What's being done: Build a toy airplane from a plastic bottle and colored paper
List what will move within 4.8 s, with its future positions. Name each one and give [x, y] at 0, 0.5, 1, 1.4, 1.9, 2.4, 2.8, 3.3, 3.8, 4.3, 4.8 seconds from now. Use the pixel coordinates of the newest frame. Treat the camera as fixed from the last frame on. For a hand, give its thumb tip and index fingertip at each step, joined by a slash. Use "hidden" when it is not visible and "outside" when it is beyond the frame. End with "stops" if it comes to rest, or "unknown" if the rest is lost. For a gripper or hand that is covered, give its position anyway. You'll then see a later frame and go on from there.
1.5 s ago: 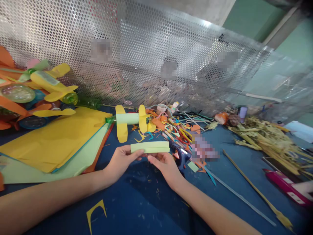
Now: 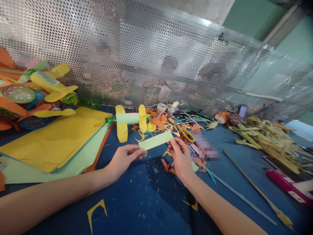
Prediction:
light green paper strip: [155, 140] [154, 142] [152, 149] [154, 148] [152, 143] [154, 140] [151, 142] [155, 152] [150, 154] [149, 160] [150, 161]
left hand: [144, 150]/[145, 150] [145, 153]/[145, 151] [149, 160]/[149, 160] [148, 158]/[146, 160] [146, 155]/[143, 161] [145, 150]/[144, 157] [137, 144]/[139, 150] [142, 151]/[139, 156] [142, 151]/[146, 152] [149, 159]/[149, 164] [148, 158]/[146, 165]
right hand: [171, 140]/[169, 140] [170, 141]/[168, 143] [150, 156]/[150, 159] [152, 154]/[153, 159] [165, 142]/[166, 146] [171, 139]/[168, 142] [174, 139]/[174, 139] [148, 177]/[140, 171] [152, 159]/[148, 154] [155, 152]/[153, 153] [156, 149]/[155, 152]

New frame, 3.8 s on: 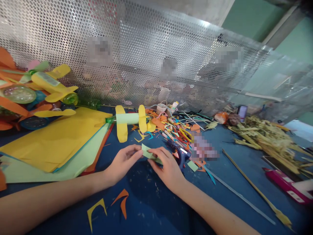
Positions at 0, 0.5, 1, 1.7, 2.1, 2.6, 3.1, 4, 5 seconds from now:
light green paper strip: [149, 153] [149, 160] [149, 161] [141, 155] [139, 151] [139, 154] [139, 151] [140, 154] [141, 156]
red and yellow scissors: [184, 134] [184, 134] [184, 134] [184, 134] [184, 134] [184, 134] [184, 134] [182, 132] [188, 123]
curved orange paper scrap: [123, 198] [123, 198] [123, 198] [123, 198] [112, 214] outside [166, 145] hidden hidden
left hand: [142, 151]/[145, 152] [148, 159]/[149, 163] [148, 158]/[145, 164] [141, 146]/[143, 151] [139, 142]/[142, 146] [140, 144]/[144, 146] [139, 142]/[142, 144] [142, 145]/[143, 149] [142, 146]/[143, 151]
right hand: [152, 159]/[148, 153] [154, 152]/[153, 153] [156, 149]/[155, 152] [149, 161]/[149, 172] [115, 212]/[104, 201] [100, 223]/[96, 224] [164, 143]/[155, 141] [181, 136]/[184, 136] [181, 128]/[181, 130]

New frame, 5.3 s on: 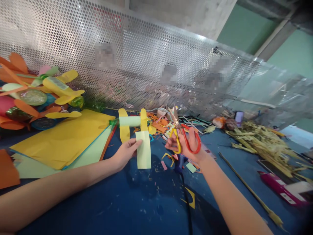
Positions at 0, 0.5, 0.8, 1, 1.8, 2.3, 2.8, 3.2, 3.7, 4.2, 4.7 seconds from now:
light green paper strip: [144, 150] [142, 138] [147, 153] [148, 152] [134, 123] [137, 127] [136, 127] [136, 127] [136, 128] [136, 128] [137, 131]
red and yellow scissors: [180, 131] [163, 151] [163, 155] [164, 154] [158, 162] stops
left hand: [143, 140]/[146, 143] [143, 135]/[144, 130] [150, 150]/[152, 145] [151, 153]/[153, 149] [137, 126]/[137, 123] [139, 129]/[139, 127] [139, 130]/[139, 127] [140, 130]/[140, 127] [139, 130]/[139, 127] [139, 130]/[139, 126] [137, 127]/[138, 130]
right hand: [190, 126]/[175, 140] [156, 150]/[156, 156] [151, 156]/[157, 154] [152, 152]/[157, 152] [155, 164]/[151, 172] [155, 164]/[154, 172] [155, 163]/[157, 173] [155, 163]/[160, 174] [154, 161]/[161, 174] [153, 160]/[161, 174] [155, 163]/[157, 179]

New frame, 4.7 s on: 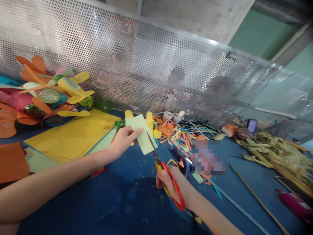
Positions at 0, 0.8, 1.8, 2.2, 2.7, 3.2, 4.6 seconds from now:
light green paper strip: [143, 134] [148, 144] [148, 144] [148, 143] [148, 146] [151, 153] [151, 156]
left hand: [143, 130]/[144, 133] [149, 139]/[147, 150] [150, 139]/[150, 148] [149, 136]/[151, 139] [148, 134]/[148, 142] [150, 140]/[150, 147] [148, 137]/[147, 145]
right hand: [160, 169]/[162, 187] [163, 171]/[163, 183] [160, 170]/[166, 181] [161, 169]/[167, 180] [162, 173]/[162, 182] [164, 173]/[157, 181] [161, 176]/[157, 185]

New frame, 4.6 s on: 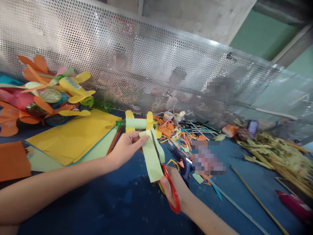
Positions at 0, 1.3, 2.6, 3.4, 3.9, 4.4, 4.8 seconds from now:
light green paper strip: [151, 156] [151, 157] [149, 154] [150, 147] [148, 157] [145, 129] [147, 141]
red and yellow scissors: [164, 170] [164, 170] [162, 165] [177, 151] [176, 151] [167, 158] [165, 163]
left hand: [149, 137]/[148, 145] [150, 138]/[150, 146] [149, 138]/[150, 142] [147, 140]/[146, 134] [151, 158]/[150, 158] [143, 130]/[146, 133] [151, 139]/[152, 145]
right hand: [161, 176]/[158, 185] [162, 174]/[164, 185] [158, 164]/[163, 178] [162, 156]/[171, 159] [163, 155]/[169, 158] [164, 160]/[162, 167] [159, 165]/[162, 174]

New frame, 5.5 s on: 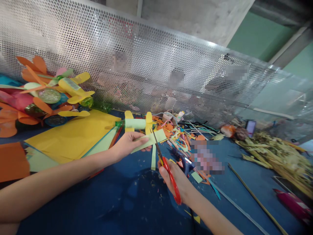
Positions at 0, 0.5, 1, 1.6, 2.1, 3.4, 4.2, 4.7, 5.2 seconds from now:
light green paper strip: [146, 142] [145, 142] [139, 139] [145, 152] [154, 153] [156, 162] [158, 158] [155, 161] [156, 161]
red and yellow scissors: [164, 163] [163, 162] [164, 167] [153, 178] stops
left hand: [151, 139]/[152, 146] [151, 140]/[152, 145] [139, 136]/[142, 135] [148, 150]/[148, 148] [136, 128]/[137, 128] [122, 127]/[123, 118] [122, 129]/[122, 121] [123, 129]/[122, 121] [126, 129]/[126, 122]
right hand: [158, 166]/[160, 173] [157, 164]/[166, 174] [160, 162]/[167, 173] [158, 163]/[160, 153] [166, 155]/[164, 154] [166, 159]/[158, 158] [168, 154]/[165, 149] [163, 158]/[160, 154] [182, 162]/[194, 173]

